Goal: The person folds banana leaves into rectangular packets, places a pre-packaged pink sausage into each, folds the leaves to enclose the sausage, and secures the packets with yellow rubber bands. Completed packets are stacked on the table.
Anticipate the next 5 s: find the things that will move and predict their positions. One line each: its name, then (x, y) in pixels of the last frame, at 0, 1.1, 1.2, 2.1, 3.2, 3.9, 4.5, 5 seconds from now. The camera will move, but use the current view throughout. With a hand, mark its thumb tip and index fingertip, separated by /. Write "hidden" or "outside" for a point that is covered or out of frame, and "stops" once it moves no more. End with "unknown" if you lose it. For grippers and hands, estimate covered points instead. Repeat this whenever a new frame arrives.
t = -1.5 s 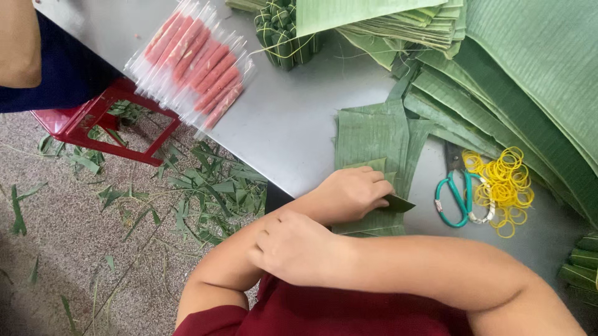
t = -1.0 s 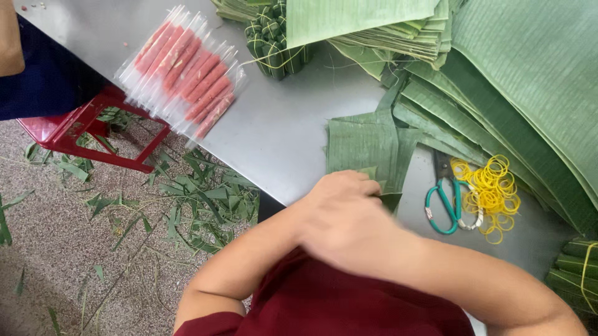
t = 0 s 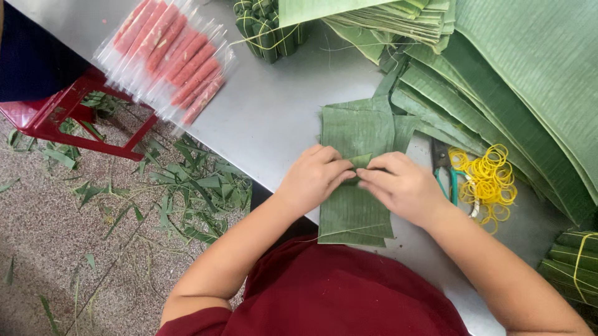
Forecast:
rolled banana leaf packet: (356, 174) (358, 193) (347, 189) (351, 194) (367, 209) (367, 209) (367, 212) (339, 178)
yellow rubber band: hidden hidden hidden hidden hidden hidden (378, 191) (339, 190)
left hand: (351, 178)/(349, 168) (364, 208)/(365, 178) (361, 198)/(363, 178) (356, 213)/(352, 170) (357, 233)/(371, 180) (363, 238)/(359, 175) (359, 252)/(373, 176) (344, 215)/(330, 145)
right hand: (363, 189)/(361, 172) (377, 183)/(353, 152) (365, 184)/(354, 155) (360, 220)/(351, 178) (372, 190)/(361, 183) (432, 157)/(437, 150) (392, 201)/(391, 192) (361, 237)/(362, 232)

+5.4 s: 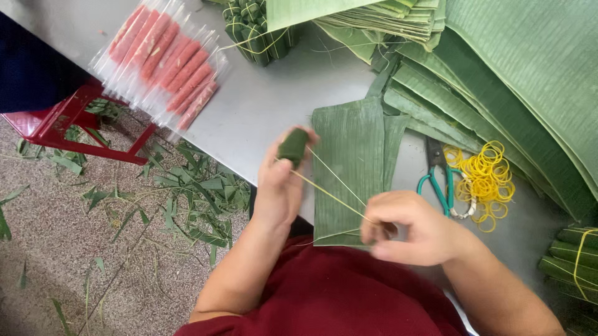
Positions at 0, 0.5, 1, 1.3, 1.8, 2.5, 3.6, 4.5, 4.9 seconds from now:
rolled banana leaf packet: (293, 149) (355, 189) (351, 217) (304, 163) (267, 114) (274, 121) stops
banana leaf wrapper: (318, 10) (318, 10) (318, 10) (318, 10) (341, 28) (331, 90) (318, 142) (440, 152) (441, 149)
yellow rubber band: (335, 189) (353, 192) (346, 211) (311, 162) (269, 115) hidden hidden (274, 122) (274, 122)
left hand: (292, 167)/(309, 133) (367, 224)/(339, 151) (344, 259)/(368, 177) (315, 196)/(300, 133) (271, 147)/(279, 127) (259, 133)/(269, 122) (293, 156)/(319, 143) (342, 229)/(316, 239) (241, 196)/(212, 169)
right hand: (374, 247)/(372, 240) (369, 211)/(345, 187) (378, 189)/(359, 194) (333, 132)/(322, 142) (346, 65)/(343, 74) (430, 156)/(415, 184) (356, 197)/(350, 203) (472, 127)/(465, 116) (465, 140)/(458, 121)

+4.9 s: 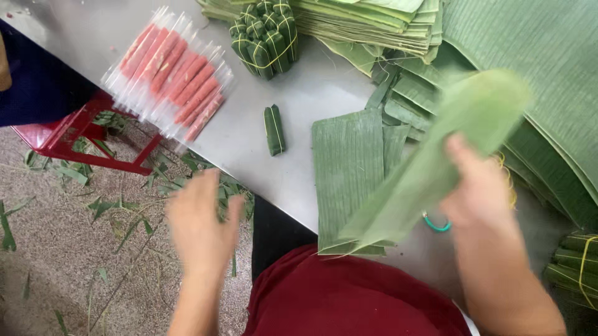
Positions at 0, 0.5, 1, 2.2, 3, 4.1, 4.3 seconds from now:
banana leaf wrapper: (439, 154) (356, 217) (343, 246) (353, 169) (359, 173) (347, 186) (347, 188)
plastic-wrapped pink sausage: (204, 118) (204, 118) (204, 118) (326, 187) (352, 192) hidden hidden
left hand: (241, 200)/(214, 173) (327, 180)/(353, 183) (353, 225)/(349, 216) (311, 185)/(315, 174) (345, 220)/(348, 199) (339, 249)/(341, 235) (337, 223)/(344, 209)
right hand: (463, 146)/(456, 127) (360, 249)/(340, 222) (353, 221)/(368, 207) (357, 202)/(347, 196) (368, 219)/(363, 196) (361, 207)/(350, 188) (362, 225)/(354, 195)

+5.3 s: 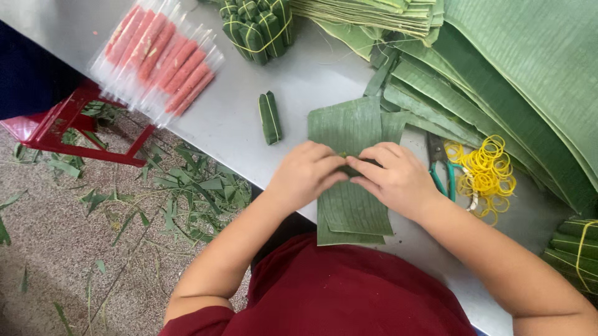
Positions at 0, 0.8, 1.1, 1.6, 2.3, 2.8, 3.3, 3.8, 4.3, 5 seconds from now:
banana leaf wrapper: (348, 166) (348, 169) (334, 180) (360, 196) (361, 212) (357, 196) (376, 218) (373, 205) (382, 210) (341, 175)
yellow rubber band: hidden hidden hidden hidden hidden hidden hidden hidden (496, 160) (342, 185)
left hand: (343, 180)/(342, 163) (353, 184)/(345, 153) (352, 182)/(347, 162) (350, 232)/(355, 152) (344, 212)/(373, 181) (362, 238)/(354, 164) (372, 243)/(371, 180) (378, 241)/(366, 167) (377, 253)/(376, 171) (356, 211)/(333, 137)
right hand: (356, 180)/(351, 159) (371, 163)/(364, 127) (361, 184)/(365, 147) (363, 231)/(364, 162) (354, 210)/(350, 200) (385, 185)/(376, 150) (379, 189)/(365, 186) (481, 140)/(481, 134) (492, 156)/(497, 155) (368, 228)/(373, 229)

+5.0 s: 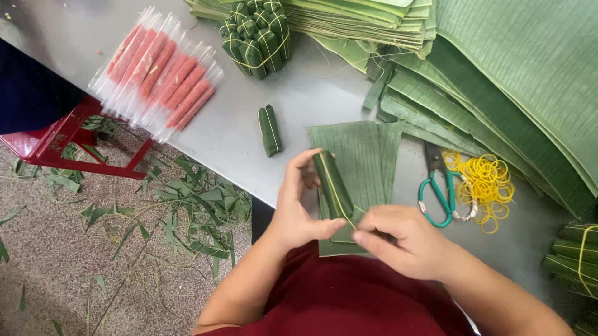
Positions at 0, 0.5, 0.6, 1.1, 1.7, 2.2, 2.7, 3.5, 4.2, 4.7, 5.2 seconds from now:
banana leaf wrapper: (335, 189) (315, 205) (328, 222) (342, 206) (257, 145) (242, 116) (252, 141) stops
light green banana leaf sheet: hidden hidden hidden hidden hidden hidden (406, 51) (348, 99) (357, 132) (209, 127) (293, 150)
yellow rubber band: (336, 198) (351, 210) (332, 235) (338, 211) (260, 154) (248, 126) (254, 141) stops
torn banana leaf piece: hidden hidden hidden hidden hidden hidden hidden hidden hidden (453, 119) (377, 151)
left hand: (350, 224)/(326, 151) (347, 224)/(284, 178) (349, 230)/(304, 205) (361, 244)/(335, 167) (289, 180)/(242, 128) (257, 155)/(259, 129) (333, 114)/(325, 94) (294, 129)/(309, 123) (341, 164)/(347, 149) (231, 135)/(256, 115) (319, 163)/(329, 156)
right hand: (363, 241)/(367, 242) (417, 211)/(360, 206) (390, 206)/(354, 188) (359, 226)/(348, 202) (330, 59)/(331, 53) (384, 22)/(383, 21) (412, 86)/(418, 76) (411, 182)/(397, 187) (362, 190)/(359, 167) (410, 182)/(398, 196) (395, 174)/(377, 173)

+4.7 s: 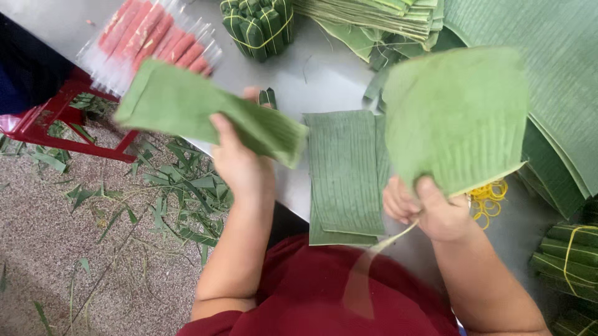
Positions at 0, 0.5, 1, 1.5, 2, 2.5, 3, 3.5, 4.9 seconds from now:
light green banana leaf sheet: (210, 112) (294, 141) (74, 193) (326, 215) (346, 227) (344, 176) (346, 183) (344, 177) (347, 158)
plastic-wrapped pink sausage: (195, 89) (195, 89) (195, 89) (195, 89) (195, 89) (203, 83) (225, 106) (343, 194) hidden
torn banana leaf piece: (456, 117) (378, 146) (293, 197) hidden hidden hidden hidden hidden hidden
left hand: (233, 121)/(259, 103) (320, 154)/(330, 148) (83, 181)/(45, 152) (316, 187)/(333, 185) (350, 224)/(350, 219) (202, 93)/(189, 76) (242, 130)/(232, 113) (319, 192)/(327, 198) (344, 172)/(341, 161)
right hand: (410, 177)/(396, 191) (395, 169)/(376, 167) (324, 232)/(317, 210) (339, 249)/(317, 220) (346, 202)/(360, 197) (350, 209)/(331, 187) (344, 214)/(338, 184) (374, 198)/(375, 211) (360, 175)/(354, 157)

